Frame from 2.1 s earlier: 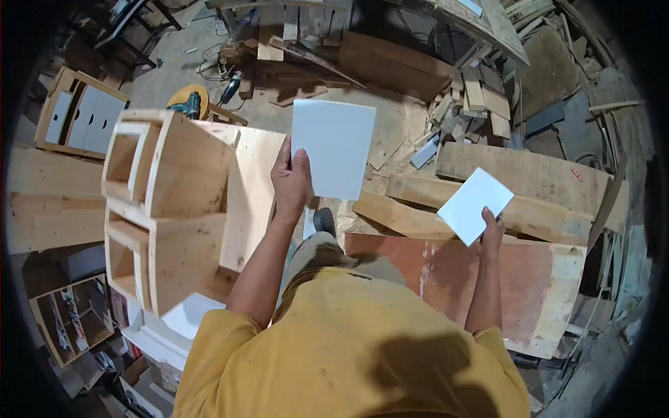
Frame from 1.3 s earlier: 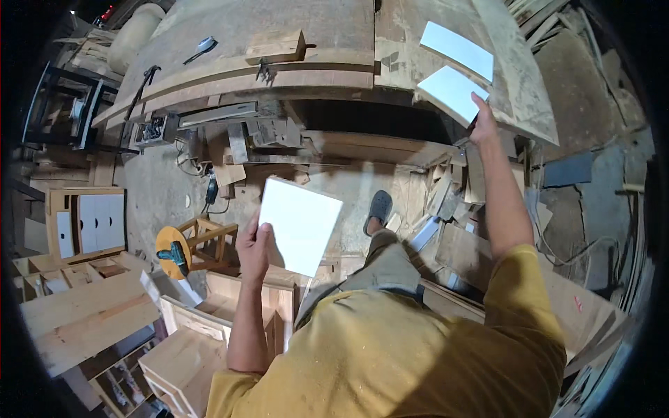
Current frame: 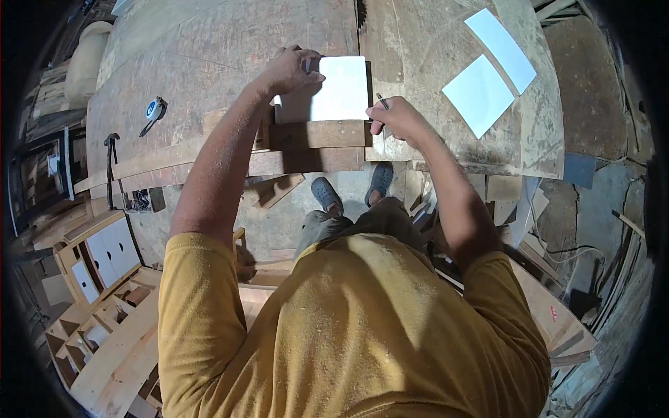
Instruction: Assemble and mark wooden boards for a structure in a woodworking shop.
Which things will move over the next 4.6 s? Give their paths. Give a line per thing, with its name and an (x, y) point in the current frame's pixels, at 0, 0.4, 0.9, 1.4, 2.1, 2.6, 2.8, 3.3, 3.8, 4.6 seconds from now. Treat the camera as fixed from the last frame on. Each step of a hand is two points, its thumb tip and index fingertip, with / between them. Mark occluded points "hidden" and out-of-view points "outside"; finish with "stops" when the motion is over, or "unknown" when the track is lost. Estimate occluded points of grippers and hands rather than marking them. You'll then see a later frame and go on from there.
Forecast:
dark pen: (383, 102) (377, 103) (381, 103) (381, 104) (377, 104) (396, 96) (396, 95) (388, 107) (376, 107) (374, 103)
left hand: (322, 79)/(315, 57) (321, 79)/(314, 57) (309, 76)/(312, 56) (292, 79)/(294, 62) (289, 78)/(292, 61) (195, 137)/(198, 132) (203, 144)/(207, 144) (235, 160)/(241, 177) (232, 162)/(235, 176) (210, 129)/(211, 132)
right hand: (370, 114)/(372, 119) (365, 113)/(369, 120) (366, 111)/(373, 125) (367, 114)/(371, 122) (366, 115)/(369, 123) (379, 100)/(382, 100) (377, 99)/(382, 99) (372, 110)/(387, 124) (362, 111)/(375, 125) (363, 110)/(373, 123)

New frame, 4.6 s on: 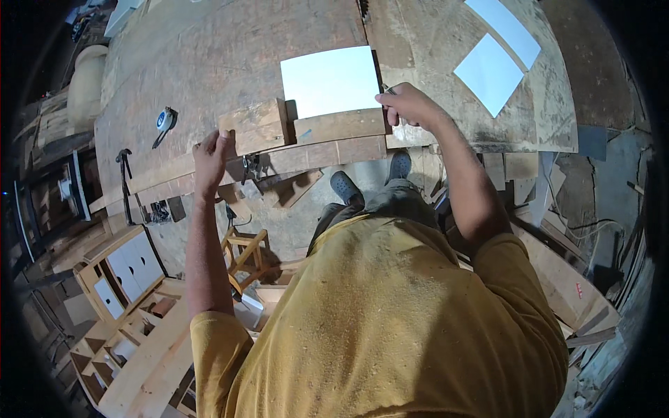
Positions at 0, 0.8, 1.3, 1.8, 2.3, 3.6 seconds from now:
dark pen: (388, 91) (389, 92) (390, 93) (395, 91) (329, 53) (241, 118)
left hand: (224, 132)/(226, 136) (233, 133)/(231, 139) (233, 133)/(231, 140) (233, 135)/(230, 140) (232, 133)/(231, 141) (253, 171)/(262, 182)
right hand: (378, 99)/(389, 111) (378, 102)/(387, 109) (379, 102)/(386, 109) (381, 97)/(392, 104) (338, 68)/(341, 52) (244, 125)/(247, 105)

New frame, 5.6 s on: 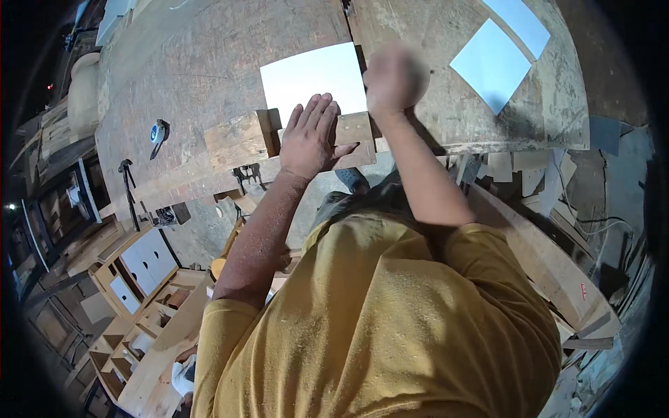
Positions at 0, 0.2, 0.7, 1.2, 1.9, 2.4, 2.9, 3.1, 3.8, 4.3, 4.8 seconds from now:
large white-faced wooden board: (314, 84) (310, 84) (309, 84) (311, 86) (313, 81) (313, 71) (312, 69) (314, 69) (326, 82) (305, 90) (301, 83)
dark pen: hidden hidden hidden (443, 64) (450, 98) (483, 152) (498, 207) (497, 218) hidden hidden hidden
wooden stop block: (236, 140) (236, 140) (236, 140) (236, 140) (236, 140) (234, 139) (234, 139) (235, 140) (249, 134) (236, 146) (231, 142)
plywood saw sled with fence: (216, 92) (216, 92) (216, 92) (216, 92) (216, 92) (211, 81) (212, 78) (213, 77) (213, 74) (205, 92) (208, 94)
right hand: (399, 52)/(385, 50) (401, 47)/(385, 41) (406, 51)/(389, 43) (424, 48)/(408, 38) (431, 86)/(422, 79) (472, 139)/(463, 130) (494, 194)/(488, 186) (494, 207)/(489, 200) (518, 163)/(519, 159) (485, 101)/(483, 94) (458, 179)/(454, 183)

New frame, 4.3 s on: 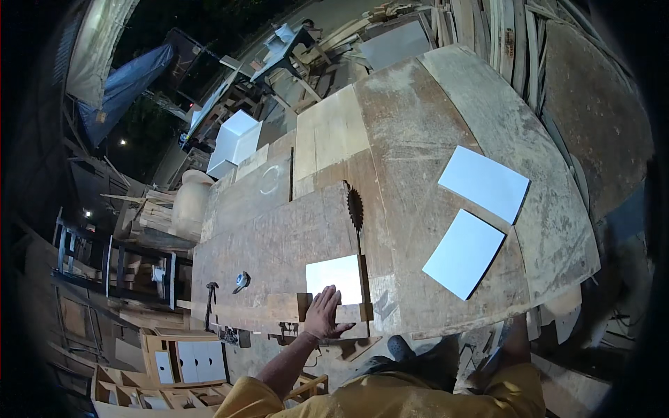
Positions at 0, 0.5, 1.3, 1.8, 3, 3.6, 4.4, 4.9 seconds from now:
large white-faced wooden board: (333, 281) (330, 276) (335, 276) (332, 265) (333, 251) stops
dark pen: hidden hidden (385, 301) (382, 292) (377, 277) (377, 276) stops
wooden stop block: (283, 307) (280, 304) (280, 304) (280, 294) (282, 279) stops
small metal clamp: (289, 329) (283, 325) (283, 325) (283, 315) (284, 301) stops
plywood saw sled with fence: (277, 265) (279, 268) (279, 268) (275, 262) (281, 247) stops
left hand: (352, 326)/(337, 292) (350, 319)/(335, 286) (355, 316)/(340, 284) (353, 306)/(337, 275) (353, 293)/(339, 261) unknown
right hand: (505, 262)/(504, 255) (472, 344)/(470, 349) (370, 306)/(373, 295) (373, 296)/(377, 291) (364, 283)/(373, 267) (364, 282)/(374, 266) (362, 277)/(373, 264) (363, 276)/(370, 271)

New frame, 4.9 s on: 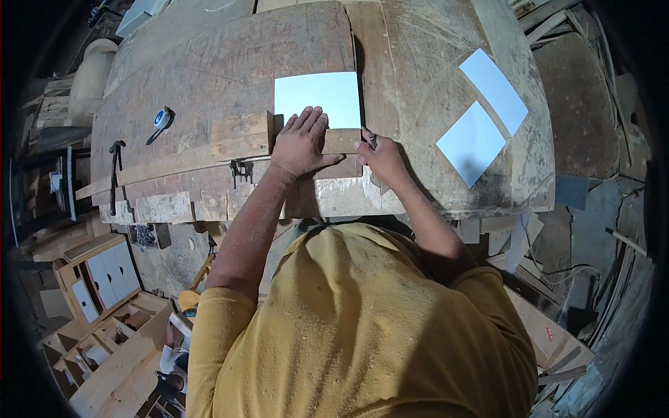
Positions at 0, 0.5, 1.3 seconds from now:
dark pen: (372, 141) (373, 139) (383, 160)
right hand: (356, 145)/(359, 141) (357, 144)/(361, 136) (365, 163)/(369, 148)

